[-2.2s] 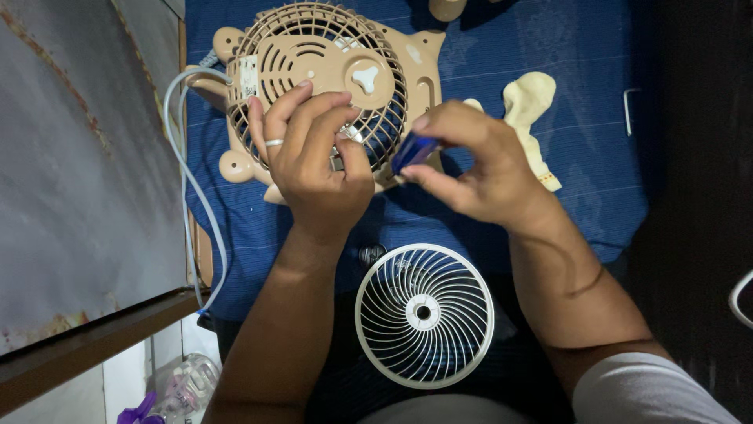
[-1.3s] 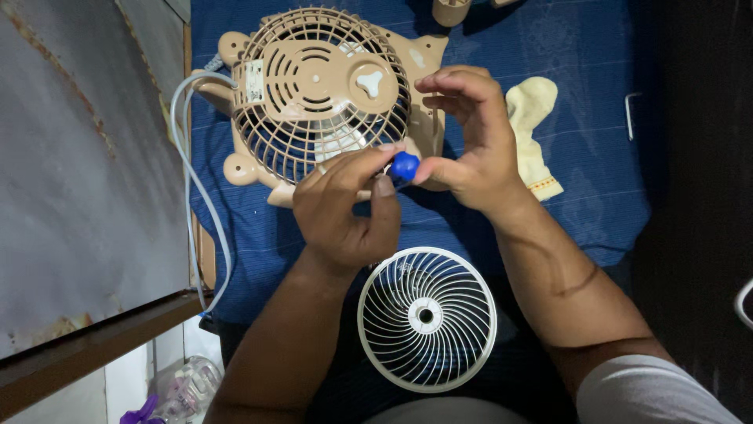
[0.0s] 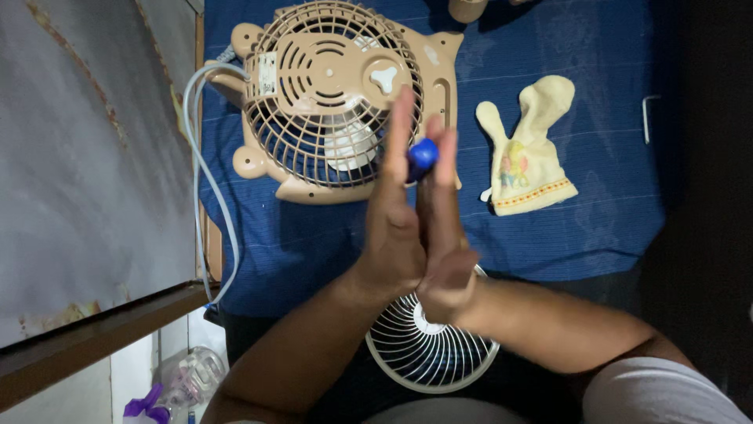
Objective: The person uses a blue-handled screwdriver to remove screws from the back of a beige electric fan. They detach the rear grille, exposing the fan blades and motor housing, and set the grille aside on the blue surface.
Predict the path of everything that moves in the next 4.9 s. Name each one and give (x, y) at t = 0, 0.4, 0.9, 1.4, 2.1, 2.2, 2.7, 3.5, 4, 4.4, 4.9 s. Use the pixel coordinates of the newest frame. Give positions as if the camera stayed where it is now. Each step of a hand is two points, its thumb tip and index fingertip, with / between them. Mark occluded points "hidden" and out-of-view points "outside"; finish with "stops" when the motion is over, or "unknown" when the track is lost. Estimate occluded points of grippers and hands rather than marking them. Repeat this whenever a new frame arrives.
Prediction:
blue-handled screwdriver: (420, 160) (427, 169) (421, 167) (424, 166) (415, 158) (430, 159) (466, 137) (474, 153) (469, 159) (468, 164) (468, 155)
left hand: (403, 204)/(401, 108) (389, 214)/(409, 178) (389, 203)/(347, 110) (424, 182)/(414, 142) (452, 179)/(411, 130) (444, 183)/(406, 122) (392, 141)/(393, 120) (403, 144)/(401, 140) (449, 184)/(456, 136) (452, 177)/(456, 133) (448, 178)/(455, 133)
right hand: (481, 255)/(448, 128) (521, 156)/(459, 44) (493, 183)/(458, 102) (499, 165)/(452, 63) (424, 199)/(416, 161) (436, 190)/(431, 157) (459, 168)/(476, 143) (466, 177)/(479, 150) (458, 185)/(468, 154) (463, 195)/(480, 137) (474, 178)/(481, 121)

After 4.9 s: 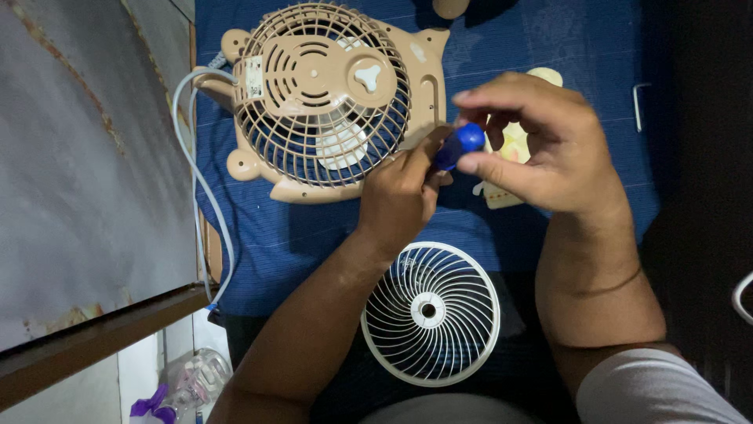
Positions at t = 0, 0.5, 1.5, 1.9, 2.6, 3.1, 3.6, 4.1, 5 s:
blue-handled screwdriver: (455, 150) (459, 151) (456, 145) (460, 138) (487, 78) (479, 98) (512, 73) (505, 78) (480, 100)
beige electric fan: (327, 98) (327, 98) (327, 98) (327, 98) (328, 97) (321, 112) (318, 127) (321, 124) (324, 127)
left hand: (440, 173)/(443, 128) (440, 173)/(443, 132) (453, 176)/(440, 133) (465, 179)/(443, 153) (284, 104)/(245, 92) (281, 94)/(214, 70) (282, 96)/(224, 46) (276, 89)/(245, 56) (423, 157)/(428, 112)
right hand: (458, 171)/(463, 115) (468, 174)/(470, 115) (461, 166)/(458, 109) (450, 181)/(448, 142) (476, 73)/(468, 72) (448, 100)/(445, 97) (472, 85)/(468, 101) (469, 90)/(484, 84) (444, 124)/(458, 98)

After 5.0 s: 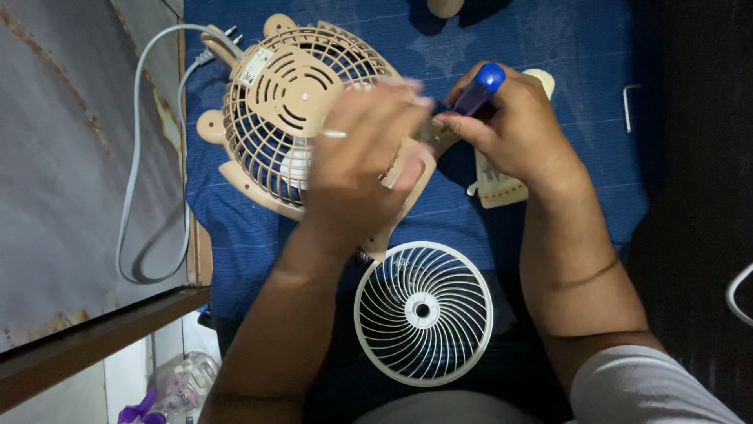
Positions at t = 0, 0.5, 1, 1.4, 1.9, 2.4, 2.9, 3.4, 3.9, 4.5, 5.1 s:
blue-handled screwdriver: (472, 99) (475, 94) (478, 86) (483, 79) (477, 92) (485, 94) (486, 91) (494, 82) (487, 81) (515, 54) (465, 63)
left hand: (417, 153)/(422, 108) (444, 175)/(457, 78) (463, 189)/(436, 92) (470, 199)/(453, 77) (450, 159)/(432, 57) (484, 175)/(435, 73) (477, 162)/(441, 66) (501, 168)/(497, 101) (485, 181)/(461, 83) (352, 132)/(339, 101) (346, 134)/(343, 102)
right hand: (438, 122)/(451, 98) (485, 117)/(514, 76) (520, 58)/(521, 25) (569, 117)/(508, 38) (571, 134)/(531, 56) (599, 118)/(546, 37) (554, 129)/(538, 47) (569, 112)/(526, 38) (535, 100)/(516, 27) (489, 45)/(521, 14) (438, 62)/(456, 35)

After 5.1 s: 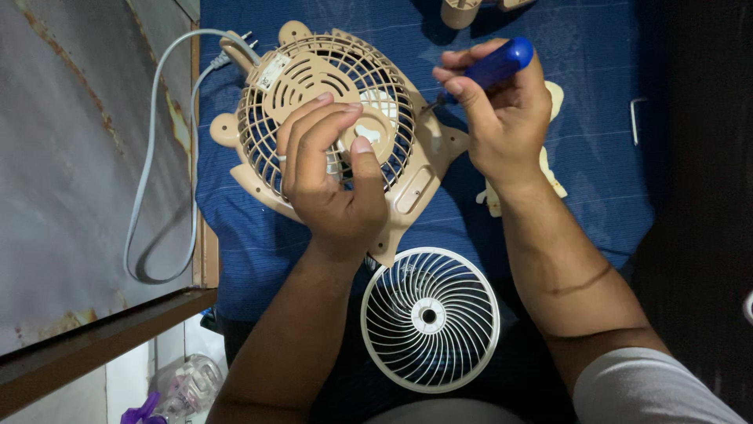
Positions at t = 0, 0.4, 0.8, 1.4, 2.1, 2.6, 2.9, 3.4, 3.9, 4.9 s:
blue-handled screwdriver: (476, 75) (482, 70) (475, 67) (464, 66) (448, 53) (447, 54) (439, 58) (449, 55) (453, 46) (452, 55)
left hand: (359, 142)/(358, 111) (357, 141)/(358, 112) (358, 143)/(359, 113) (358, 142)/(359, 111) (356, 149)/(359, 113) (354, 148)/(358, 109) (362, 146)/(358, 106) (457, 155)/(419, 55) (472, 146)/(429, 59) (483, 155)/(424, 63)
right hand: (449, 74)/(469, 49) (449, 64)/(475, 38) (445, 68)/(468, 46) (420, 61)/(486, 9) (429, 53)/(463, 20) (413, 52)/(470, 0) (403, 69)/(448, 28) (533, 120)/(472, 42) (555, 98)/(459, 31) (569, 99)/(508, 27)

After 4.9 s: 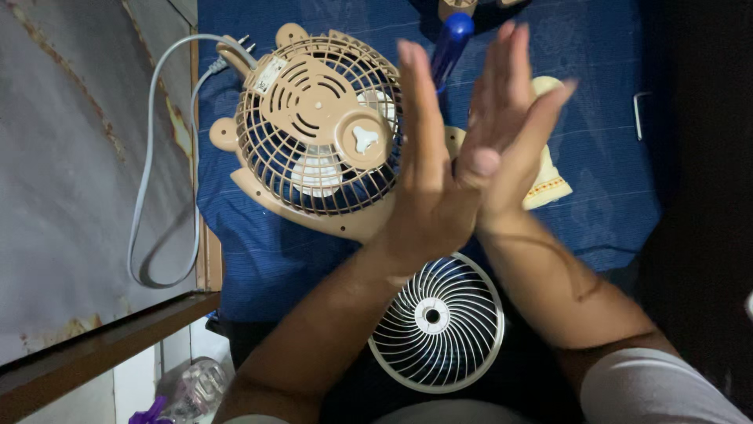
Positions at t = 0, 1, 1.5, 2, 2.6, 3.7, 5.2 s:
blue-handled screwdriver: (446, 57) (453, 67) (475, 69) (475, 95) (480, 95) (486, 89) (536, 60)
beige electric fan: (329, 131) (329, 131) (330, 132) (330, 134) (329, 150) (319, 82) (363, 69)
left hand: (477, 155)/(418, 65) (450, 158)/(422, 74) (233, 85)/(208, 62) (259, 89)/(243, 70) (243, 85)/(230, 86) (290, 49)/(303, 44) (252, 117)/(297, 98)
right hand: (563, 99)/(503, 29) (412, 87)/(418, 53) (459, 84)/(459, 73) (463, 117)/(459, 120) (472, 113)/(469, 113) (417, 181)/(447, 111) (501, 79)/(515, 78)

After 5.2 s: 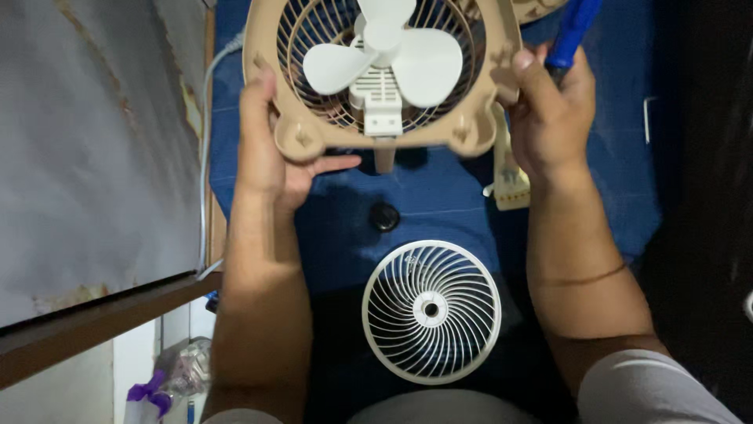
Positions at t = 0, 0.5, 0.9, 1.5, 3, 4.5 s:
blue-handled screwdriver: (562, 49) (586, 47) (613, 69) (605, 148) hidden (558, 191)
beige electric fan: (381, 49) (393, 77) (398, 82) stops
round white fan grille: (431, 311) (431, 311) (436, 323) (524, 267) (552, 121) (568, 108)
left hand: (267, 94)/(312, 78) (417, 245)/(421, 210) (425, 260)/(423, 255) (457, 185)/(472, 194) (414, 250)/(415, 245) (369, 156)/(371, 125)
right hand: (524, 67)/(538, 67) (570, 45)/(546, 59) (575, 58)/(583, 70) (585, 205)/(600, 168) (617, 130)/(575, 128) (505, 191)/(531, 163)

